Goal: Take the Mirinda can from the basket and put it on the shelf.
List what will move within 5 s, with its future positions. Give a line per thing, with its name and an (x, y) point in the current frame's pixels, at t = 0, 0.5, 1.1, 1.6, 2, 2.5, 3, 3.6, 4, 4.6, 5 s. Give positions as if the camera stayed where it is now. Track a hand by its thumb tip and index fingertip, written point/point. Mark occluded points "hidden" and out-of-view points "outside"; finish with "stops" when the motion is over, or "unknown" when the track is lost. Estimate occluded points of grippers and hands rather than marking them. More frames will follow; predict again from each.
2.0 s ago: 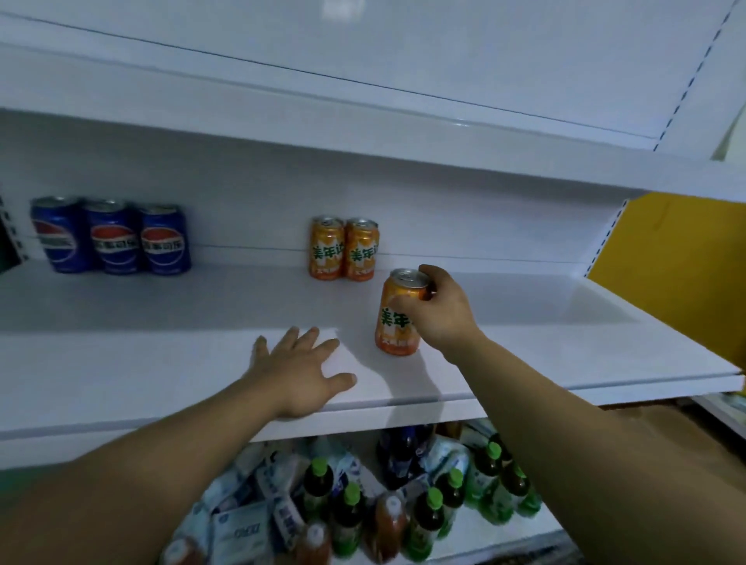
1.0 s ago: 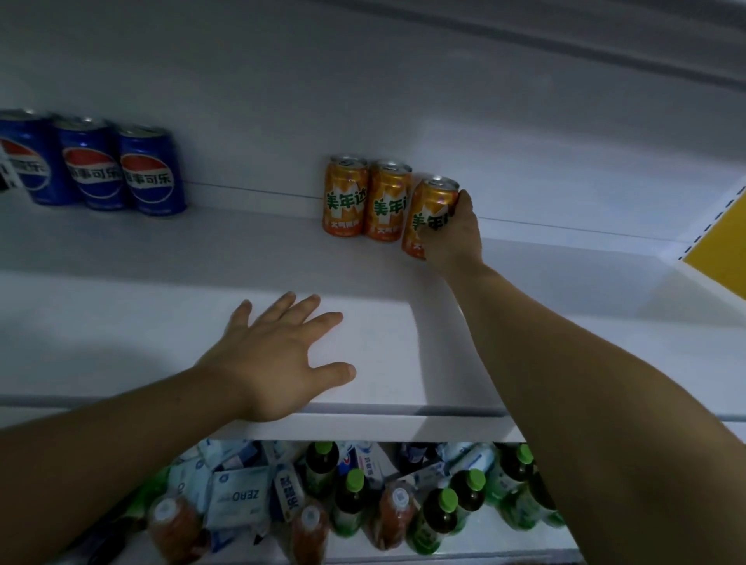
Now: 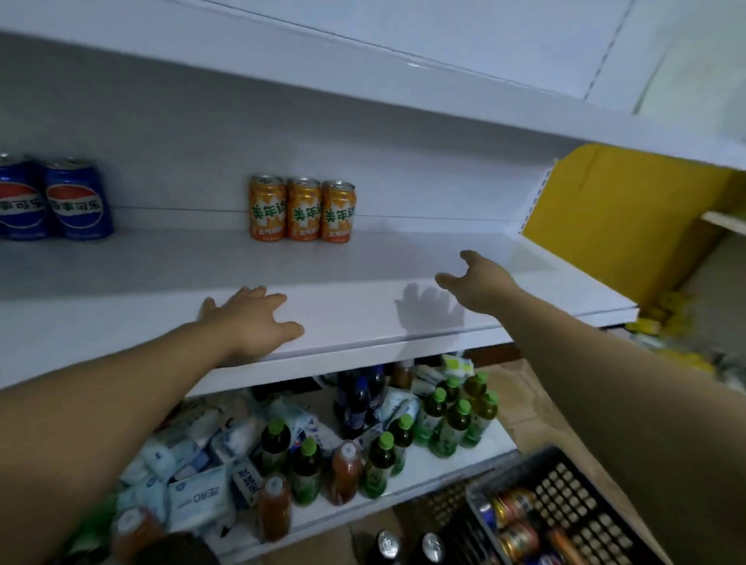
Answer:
orange Mirinda can: hidden hidden outside outside outside outside outside (481, 311) (336, 281) (278, 232) (272, 224)
left hand: (306, 323)/(288, 289) (641, 524)/(626, 438) outside outside outside outside outside/(696, 518) (459, 367)/(440, 307) (277, 330)/(256, 297) stops
right hand: (435, 271)/(464, 247) (740, 478)/outside outside outside outside outside outside (460, 284)/(499, 244) (326, 272)/(357, 230) (268, 232)/(291, 202) (264, 227)/(287, 195)

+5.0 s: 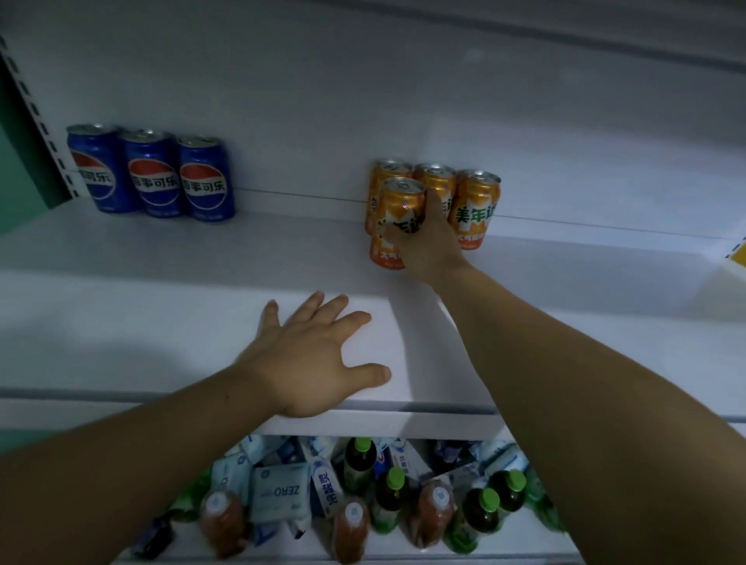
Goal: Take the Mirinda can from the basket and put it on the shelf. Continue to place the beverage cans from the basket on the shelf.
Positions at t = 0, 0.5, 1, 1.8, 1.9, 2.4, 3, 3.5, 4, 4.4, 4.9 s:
blue Pepsi can: outside outside outside outside outside outside outside outside (491, 340) (266, 290) (225, 230)
left hand: (387, 366)/(369, 305) (387, 366)/(369, 306) (502, 406)/(482, 332) outside outside outside outside outside (460, 421)/(421, 305) (185, 346)/(174, 303) (141, 324)/(133, 277)
right hand: (384, 224)/(414, 186) (386, 229)/(418, 192) (596, 305)/(640, 283) outside outside outside outside outside (462, 329)/(522, 263) (232, 293)/(288, 228) (202, 243)/(234, 194)

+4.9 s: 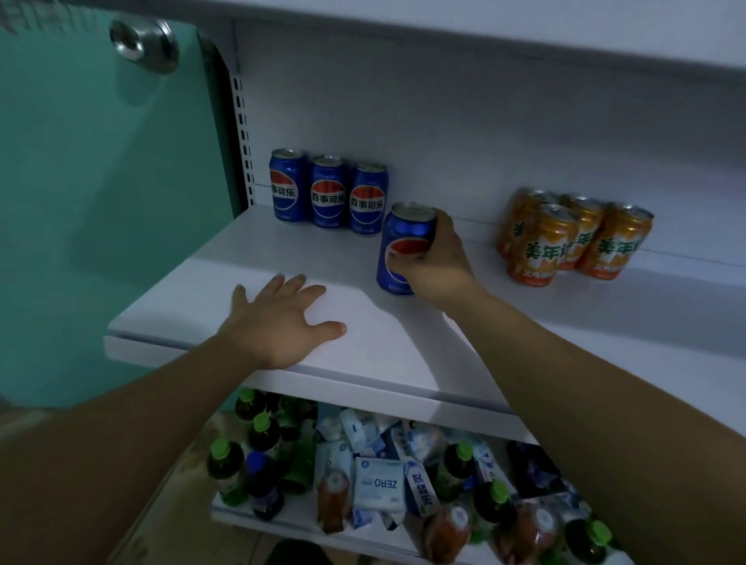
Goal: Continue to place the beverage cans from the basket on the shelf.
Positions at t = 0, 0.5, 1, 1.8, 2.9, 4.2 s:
blue Pepsi can: (406, 248) (403, 216) (404, 209) stops
left hand: (343, 321)/(323, 280) (342, 319)/(323, 279) (342, 319)/(323, 277) (348, 321)/(326, 281) outside outside
right hand: (388, 258)/(412, 217) (389, 223)/(420, 191) (389, 214)/(424, 186) (452, 235)/(482, 212) outside outside

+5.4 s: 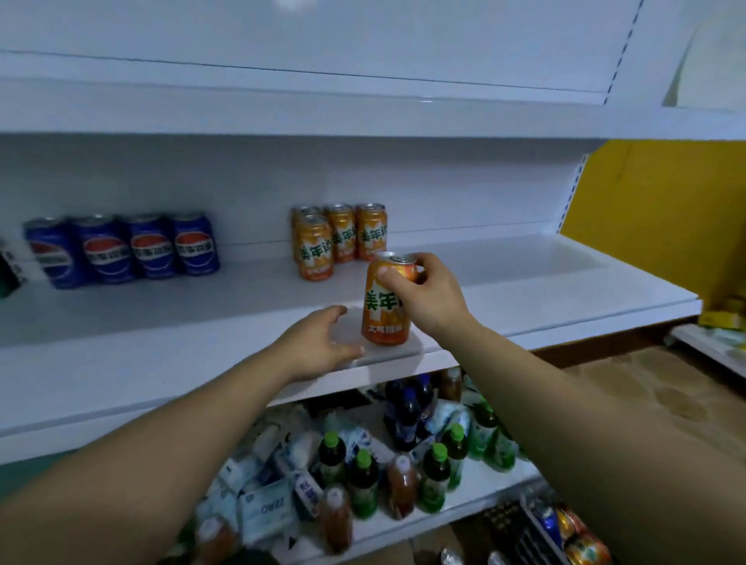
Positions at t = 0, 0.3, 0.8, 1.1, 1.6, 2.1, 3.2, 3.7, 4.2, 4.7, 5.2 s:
orange Mirinda can: (388, 298) (368, 282) (356, 256) (350, 249) stops
orange Mirinda can: outside outside outside outside outside outside outside outside outside (703, 456) (503, 315)
left hand: (368, 344)/(343, 301) (344, 339)/(324, 311) (343, 340)/(324, 309) (342, 341)/(323, 309) (342, 340)/(323, 309) (417, 356)/(394, 317) outside outside outside (694, 515)/(667, 469) (487, 363)/(457, 313)
right hand: (382, 267)/(400, 258) (360, 260)/(382, 241) (342, 255)/(364, 227) (338, 249)/(357, 222) (331, 249)/(358, 221) (451, 290)/(479, 267) outside outside outside (692, 434)/(725, 428) (480, 290)/(512, 260)

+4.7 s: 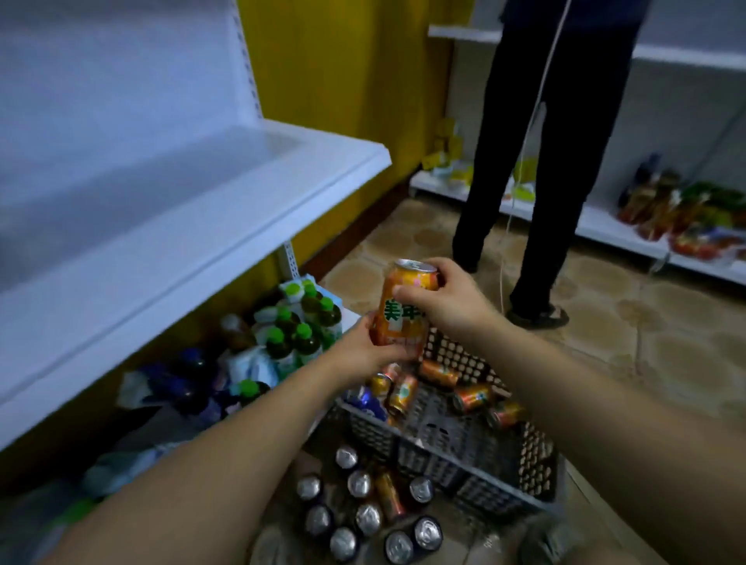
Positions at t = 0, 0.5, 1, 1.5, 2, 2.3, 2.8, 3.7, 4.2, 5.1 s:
orange Mirinda can: (403, 305) (3, 293) outside outside outside outside stops
orange Mirinda can: (472, 397) (472, 397) (472, 397) (472, 397) (472, 397) (472, 397) (472, 397) (472, 397) (472, 397) (462, 366)
left hand: (417, 355)/(398, 322) (68, 372)/(27, 300) outside outside outside outside outside (474, 417)/(462, 382) (462, 402)/(452, 382) (462, 387)/(450, 353)
right hand: (392, 289)/(415, 267) outside/(15, 175) outside outside outside outside (14, 231)/(82, 157) (542, 379)/(559, 367) (484, 388)/(495, 390) (457, 355)/(475, 342)

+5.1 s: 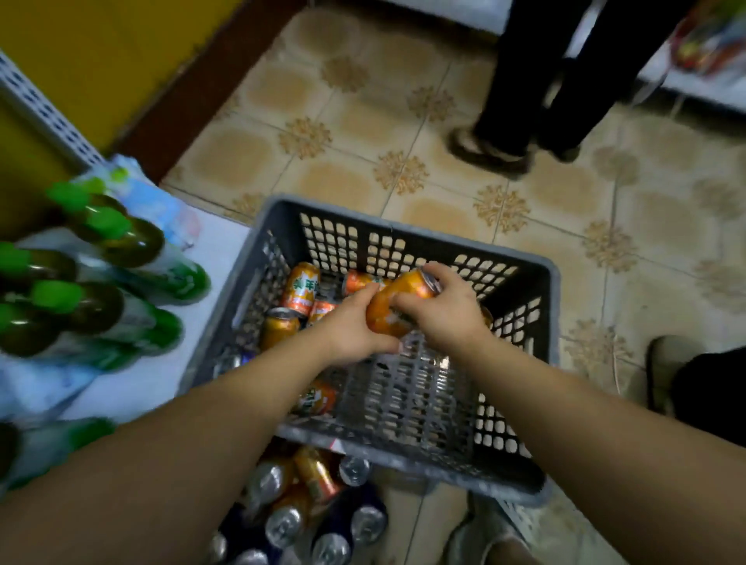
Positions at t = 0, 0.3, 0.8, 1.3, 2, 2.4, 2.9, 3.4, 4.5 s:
orange Mirinda can: (402, 303) (339, 248) hidden hidden hidden hidden hidden hidden hidden
left hand: (404, 346)/(381, 281) (385, 388)/(331, 245) unknown
right hand: (393, 291)/(423, 258) (299, 153)/(373, 98) unknown

